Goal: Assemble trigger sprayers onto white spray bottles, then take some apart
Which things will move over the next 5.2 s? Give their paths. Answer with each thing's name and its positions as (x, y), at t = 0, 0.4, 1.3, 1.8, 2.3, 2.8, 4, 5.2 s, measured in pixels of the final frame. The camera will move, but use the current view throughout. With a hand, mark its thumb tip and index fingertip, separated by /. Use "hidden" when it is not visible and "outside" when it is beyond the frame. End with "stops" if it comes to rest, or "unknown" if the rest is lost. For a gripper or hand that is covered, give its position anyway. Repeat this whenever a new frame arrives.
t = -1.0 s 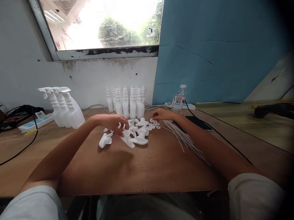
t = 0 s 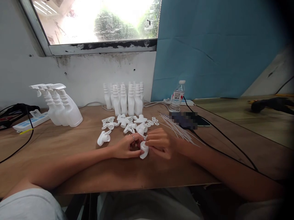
white trigger sprayer head: (144, 150) (144, 152) (145, 150) (144, 150) (145, 149) (145, 150) (145, 150) (142, 129)
thin white dip tube: hidden hidden hidden (176, 132) (170, 119) (165, 112) (154, 113) (152, 88)
left hand: (144, 153)/(144, 145) (143, 153)/(144, 148) (142, 155)/(143, 145) (143, 154)/(146, 144) (143, 153)/(148, 144) (144, 153)/(149, 144) (143, 153)/(148, 145) (144, 122)/(140, 125)
right hand: (150, 147)/(150, 149) (150, 149)/(149, 150) (154, 121)/(159, 127) (169, 123)/(177, 125) (166, 115)/(170, 117) (155, 133)/(154, 132) (145, 139)/(146, 142) (149, 125)/(136, 126)

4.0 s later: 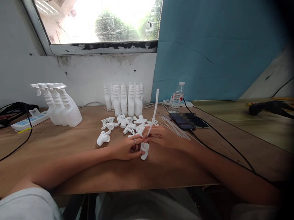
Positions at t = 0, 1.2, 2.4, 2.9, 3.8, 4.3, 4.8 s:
white trigger sprayer head: (145, 150) (142, 129) (206, 28) (148, 67) (139, 92) stops
white plastic spray bottle: (117, 103) (117, 103) (114, 88) (135, 116) (139, 133) stops
thin white dip tube: (154, 114) (153, 89) (150, 66) (140, 85) hidden hidden hidden
left hand: (143, 154)/(147, 146) (144, 122)/(140, 126) (114, 90)/(117, 84) (135, 102)/(136, 98) (128, 102)/(130, 101) (140, 94)/(135, 93) (138, 93)/(131, 93)
right hand: (145, 139)/(146, 142) (149, 126)/(137, 126) (185, 44)/(199, 38) (144, 79)/(150, 73) (137, 111)/(139, 103) (135, 104)/(131, 103) (139, 104)/(133, 105)

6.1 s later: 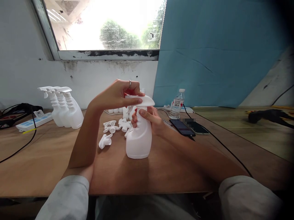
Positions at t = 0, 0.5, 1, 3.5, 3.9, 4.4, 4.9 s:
white trigger sprayer head: (142, 101) (142, 101) (140, 101) hidden (74, 90) (77, 92) (77, 92)
white plastic spray bottle: (139, 138) (139, 138) (139, 138) hidden (85, 115) stops
left hand: (141, 101)/(135, 101) (138, 95)/(141, 96) (131, 90)/(131, 90) unknown
right hand: (139, 110)/(136, 113) (134, 120)/(129, 115) (132, 118)/(127, 114) (200, 70)/(196, 68) (182, 78)/(182, 78) (157, 129)/(154, 129) (154, 131)/(152, 132)

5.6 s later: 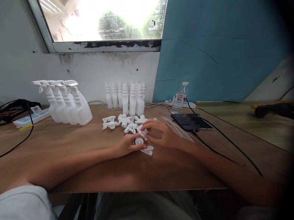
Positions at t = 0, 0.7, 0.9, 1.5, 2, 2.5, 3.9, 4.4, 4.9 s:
thin white dip tube: hidden hidden hidden hidden hidden hidden (176, 130) (167, 111) (164, 106)
small white gasket ring: (140, 130) (140, 141) (139, 143) hidden hidden hidden hidden hidden hidden
left hand: (146, 147)/(144, 146) (143, 152)/(144, 136) (141, 152)/(139, 140) (141, 153)/(136, 150) (141, 153)/(137, 150) (140, 150)/(135, 141) (142, 155)/(145, 144) stops
right hand: (146, 135)/(142, 132) (144, 144)/(143, 141) (144, 145)/(143, 146) (143, 150)/(141, 149) (143, 148)/(140, 149) (142, 147)/(135, 145) (164, 122)/(166, 123) (169, 105)/(167, 105) (150, 126)/(150, 127)

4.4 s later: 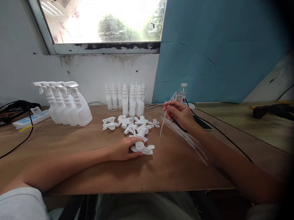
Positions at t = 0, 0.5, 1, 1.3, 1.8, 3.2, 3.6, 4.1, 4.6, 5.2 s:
white trigger sprayer head: (143, 149) (144, 148) (143, 148) (143, 149) (143, 148) (138, 145) (141, 142) (140, 137) (234, 4) (243, 8)
white plastic spray bottle: (125, 103) (125, 103) (125, 103) (125, 103) (125, 103) (125, 103) (125, 103) (125, 103) (112, 98) (121, 108)
thin white dip tube: (166, 112) (164, 107) (157, 112) (164, 115) (163, 115) (143, 112) (149, 105) (164, 104) (165, 67) (168, 68)
left hand: (142, 155)/(145, 144) (142, 156)/(146, 144) (142, 155)/(143, 148) (142, 155)/(142, 149) (142, 155)/(142, 148) (141, 154)/(139, 151) (132, 131)/(130, 132) (127, 93)/(122, 91) (118, 89)/(121, 84) (129, 102)/(126, 99)
right hand: (168, 106)/(166, 106) (150, 127)/(149, 128) (143, 138)/(143, 141) (143, 140)/(143, 143) (144, 139)/(144, 143) (146, 153)/(139, 152) (148, 151)/(137, 148) (152, 133)/(136, 131) (206, 30)/(205, 23) (222, 22)/(214, 16)

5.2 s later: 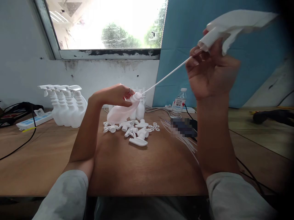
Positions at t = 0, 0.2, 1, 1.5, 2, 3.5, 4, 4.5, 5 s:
white trigger sprayer head: (232, 26) (182, 52) (139, 101) (141, 99) (143, 99) (142, 101) stops
white plastic spray bottle: (122, 111) (128, 121) (140, 139) (142, 140) (136, 141) stops
thin white dip tube: (168, 75) (153, 86) hidden hidden hidden hidden hidden hidden hidden
left hand: (130, 106)/(127, 103) (136, 109)/(131, 106) (134, 123)/(137, 120) (141, 102)/(141, 94) (141, 96)/(147, 94) (140, 100)/(142, 100) stops
right hand: (215, 37)/(207, 31) (174, 66)/(172, 67) (144, 112)/(136, 105) (144, 112)/(140, 107) (139, 107)/(135, 109) (138, 115)/(133, 113) (142, 107)/(134, 111) (139, 113)/(135, 116) (143, 111)/(136, 115)

